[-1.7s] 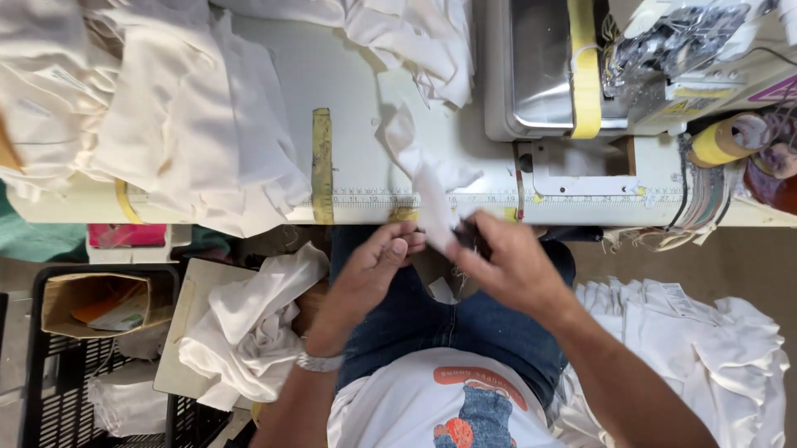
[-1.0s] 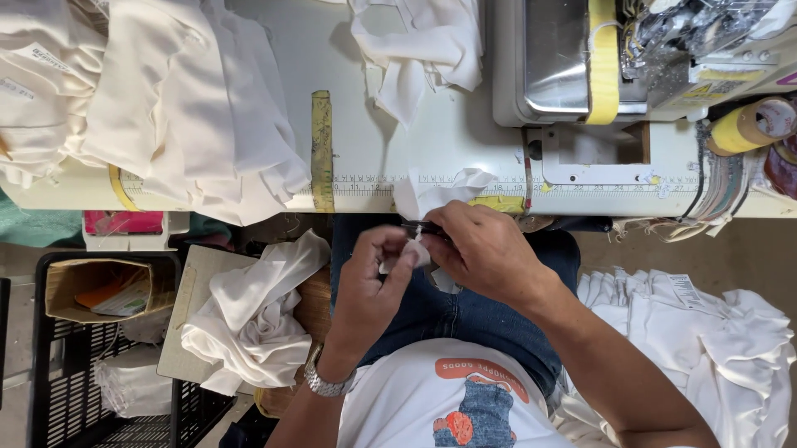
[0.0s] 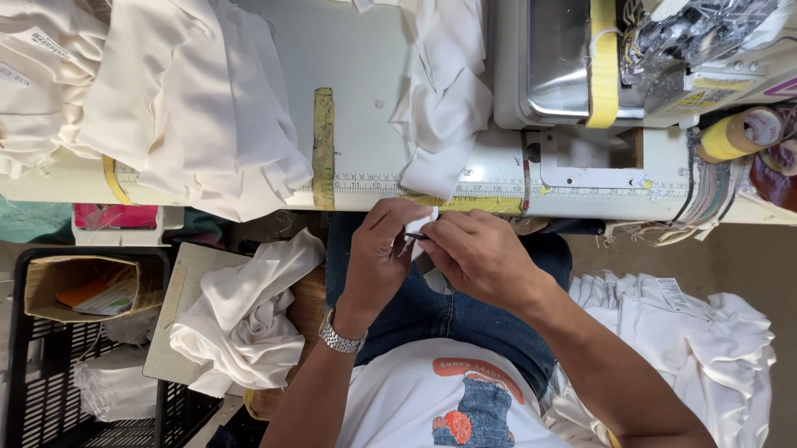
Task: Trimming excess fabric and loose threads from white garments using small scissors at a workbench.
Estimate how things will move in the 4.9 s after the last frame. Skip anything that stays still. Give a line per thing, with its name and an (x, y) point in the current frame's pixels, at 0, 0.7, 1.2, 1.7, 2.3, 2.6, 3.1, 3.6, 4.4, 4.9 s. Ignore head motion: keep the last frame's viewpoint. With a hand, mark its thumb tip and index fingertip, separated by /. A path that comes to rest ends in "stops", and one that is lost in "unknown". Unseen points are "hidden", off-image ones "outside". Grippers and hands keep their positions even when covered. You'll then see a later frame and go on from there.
small black thread snips: (421, 236) (406, 120) (417, 196) (439, 179) (455, 166) (480, 153) (452, 110) (449, 209) (443, 189) (434, 235)
chain of white fabric pieces: (442, 106) (430, 62) (433, 54) (434, 67) (439, 46) (440, 50) (440, 50) (438, 62) (438, 79) (453, 94)
bunch of white fabric pieces: (420, 227) (409, 201) (409, 206) (402, 219) (404, 216) (367, 224) (173, 97) stops
bunch of white fabric pieces: hidden hidden hidden hidden hidden (429, 165) (429, 165) (415, 233) (410, 223) (436, 238)
left hand: (416, 224)/(428, 196) (409, 188)/(421, 177) (413, 207)/(393, 140) (399, 249)/(410, 207) (391, 227)/(409, 201) (326, 230)/(325, 205) (401, 144)/(390, 111) (408, 235)/(411, 225) (401, 230)/(417, 217) (431, 224)/(445, 200)
right hand: (425, 242)/(427, 238) (424, 130)/(427, 125) (420, 202)/(424, 189) (448, 188)/(448, 181) (447, 168)/(450, 167) (486, 160)/(478, 168) (453, 124)/(457, 99) (459, 219)/(456, 198) (451, 196)/(450, 189) (443, 242)/(441, 232)

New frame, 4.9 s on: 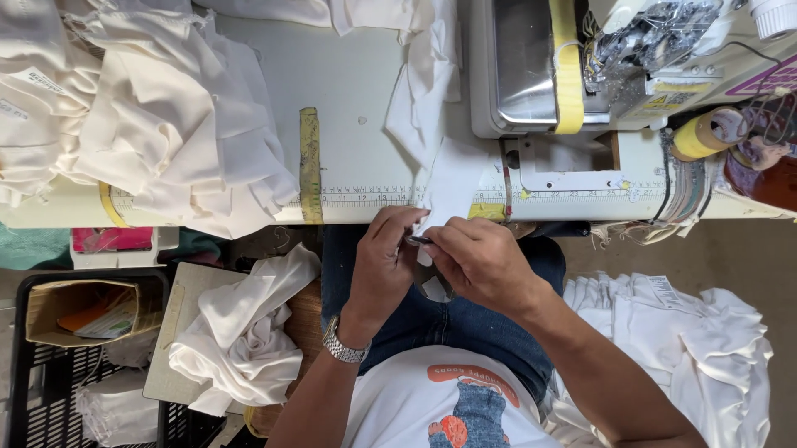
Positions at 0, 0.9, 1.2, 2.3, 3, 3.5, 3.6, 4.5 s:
small black thread snips: (420, 240) (452, 224) (441, 196) (448, 168) (421, 179) (466, 198) (463, 180) (391, 134)
chain of white fabric pieces: (430, 106) (435, 108) (430, 107) (428, 67) (409, 71) (373, 79) stops
bunch of white fabric pieces: (421, 243) (434, 236) (431, 249) (423, 182) (421, 232) (428, 218) (422, 226) (167, 53)
left hand: (418, 231)/(429, 206) (422, 239)/(438, 224) (419, 259)/(428, 247) (423, 200)/(431, 193) (407, 251)/(413, 245) (413, 240)/(420, 230) (399, 249)/(405, 239) (162, 42)/(153, 1)
right hand: (429, 247)/(427, 238) (455, 232)/(453, 228) (450, 206)/(449, 197) (447, 179)/(450, 168) (428, 189)/(430, 175) (466, 207)/(462, 203) (467, 187)/(471, 177) (390, 146)/(401, 128)

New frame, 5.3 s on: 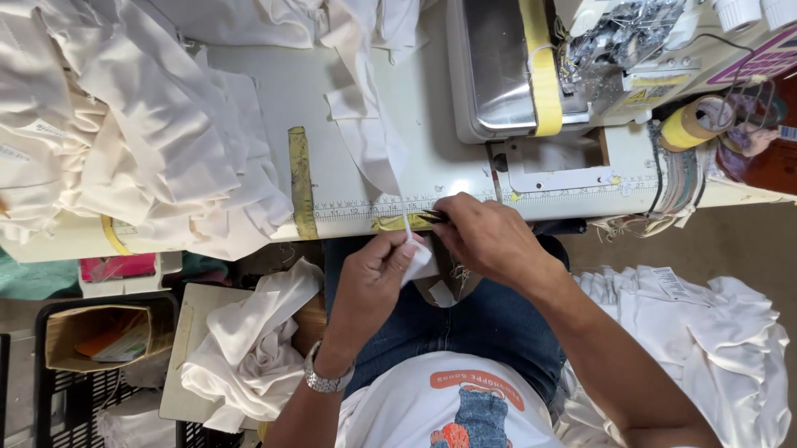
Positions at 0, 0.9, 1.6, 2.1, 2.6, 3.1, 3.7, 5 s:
small black thread snips: (435, 217) (418, 202) (431, 225) (437, 196) (421, 241) (404, 190) (398, 148) (407, 252)
chain of white fabric pieces: (367, 106) (370, 95) (381, 113) (373, 103) (391, 132) (381, 135) (377, 26) (381, 125)
bunch of white fabric pieces: (416, 259) (409, 250) (420, 268) (402, 242) (413, 255) (410, 263) (181, 103) (162, 159)
bunch of white fabric pieces: hidden hidden hidden hidden hidden hidden (371, 152) (404, 239)
left hand: (411, 244)/(421, 239) (417, 263)/(415, 252) (419, 279)/(429, 261) (408, 247)/(411, 235) (413, 233)/(416, 210) (414, 263)/(416, 251) (171, 69)/(138, 25) (407, 244)/(416, 217)
right hand: (439, 227)/(440, 206) (420, 208)/(421, 198) (423, 235)/(428, 221) (441, 205)/(443, 196) (423, 245)/(425, 235) (412, 198)/(418, 193) (408, 155)/(413, 150) (409, 260)/(411, 254)

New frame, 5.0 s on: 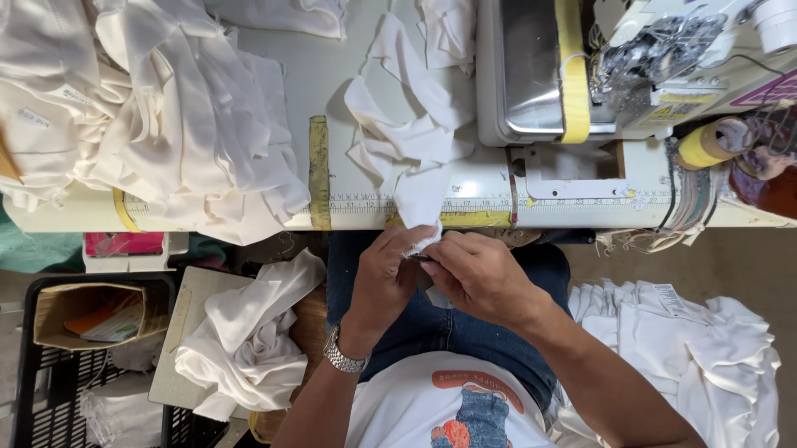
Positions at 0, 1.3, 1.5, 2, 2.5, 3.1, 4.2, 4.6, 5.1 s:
small black thread snips: (423, 255) (415, 247) (404, 252) (429, 264) (420, 218) (442, 177) (445, 176) (454, 222) (460, 213)
chain of white fabric pieces: (405, 124) (432, 168) (428, 175) (430, 172) (452, 83) (452, 83) (452, 83) (445, 111) (446, 117)
bunch of white fabric pieces: (421, 241) (394, 275) (392, 295) (419, 299) (404, 293) (190, 94) (184, 127) stops
bunch of white fabric pieces: hidden hidden hidden hidden hidden (426, 197) (429, 213) (419, 243) (426, 238)
left hand: (423, 247)/(434, 221) (381, 285)/(393, 270) (382, 300)/(394, 289) (407, 287)/(414, 288) (383, 291)/(394, 290) (216, 68)/outside (435, 207)/(422, 205) (434, 246)/(421, 225) (424, 251)/(421, 237)
right hand: (425, 263)/(427, 257) (424, 257)/(433, 252) (407, 263)/(413, 252) (428, 272)/(428, 266) (434, 229)/(436, 232) (429, 197)/(445, 158) (456, 186)/(463, 185) (450, 228)/(451, 220) (467, 222)/(468, 214)

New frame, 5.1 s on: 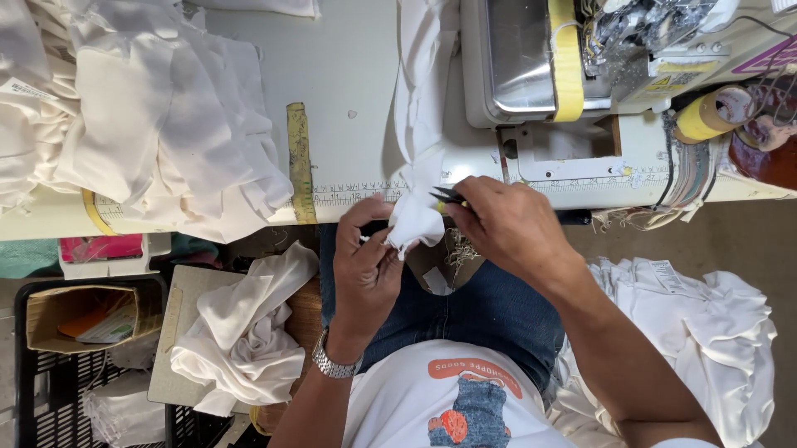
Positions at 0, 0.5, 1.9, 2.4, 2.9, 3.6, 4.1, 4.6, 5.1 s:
small black thread snips: (447, 195) (428, 233) (450, 215) (443, 186) (457, 155) (477, 238) (441, 226) (428, 262) (433, 221)
chain of white fabric pieces: (423, 93) (426, 101) (412, 91) (419, 100) (413, 88) (425, 64) (422, 98) (418, 95) (414, 105)
bunch of white fabric pieces: (413, 224) (426, 237) (422, 256) (417, 250) (350, 254) (154, 118) stops
bunch of white fabric pieces: hidden hidden hidden hidden (381, 214) (439, 279) (411, 257) (423, 252) (413, 259)
left hand: (411, 237)/(408, 223) (427, 221)/(434, 192) (414, 268)/(413, 229) (405, 254)/(424, 229) (291, 256)/(306, 237) (352, 194)/(360, 187) (414, 253)/(426, 262) (420, 245)/(438, 218) (415, 264)/(425, 253)
right hand: (455, 205)/(456, 196) (434, 241)/(432, 232) (440, 219)/(444, 211) (453, 192)/(458, 187) (447, 167)/(471, 159) (451, 253)/(455, 245) (449, 240)/(450, 222) (434, 269)/(430, 262) (428, 230)/(433, 219)

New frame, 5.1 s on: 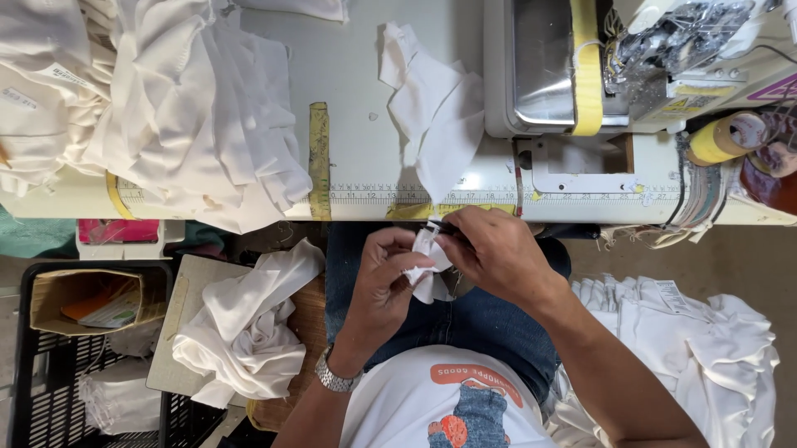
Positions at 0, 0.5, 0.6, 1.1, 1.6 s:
small black thread snips: (445, 227) (464, 226) (455, 214) (436, 178) (446, 209)
chain of white fabric pieces: (436, 112) (432, 144) (427, 142) (412, 144) (402, 149)
bunch of white fabric pieces: (427, 261) (438, 264) (429, 269) (416, 277) (411, 261)
left hand: (425, 268)/(436, 257) (438, 274)/(445, 261) (428, 275)/(437, 264) (409, 269)/(417, 253) (403, 235)/(404, 211)
right hand: (440, 235)/(445, 225) (469, 234)/(471, 233) (460, 221)/(470, 216) (439, 190)/(449, 180) (441, 223)/(437, 205)

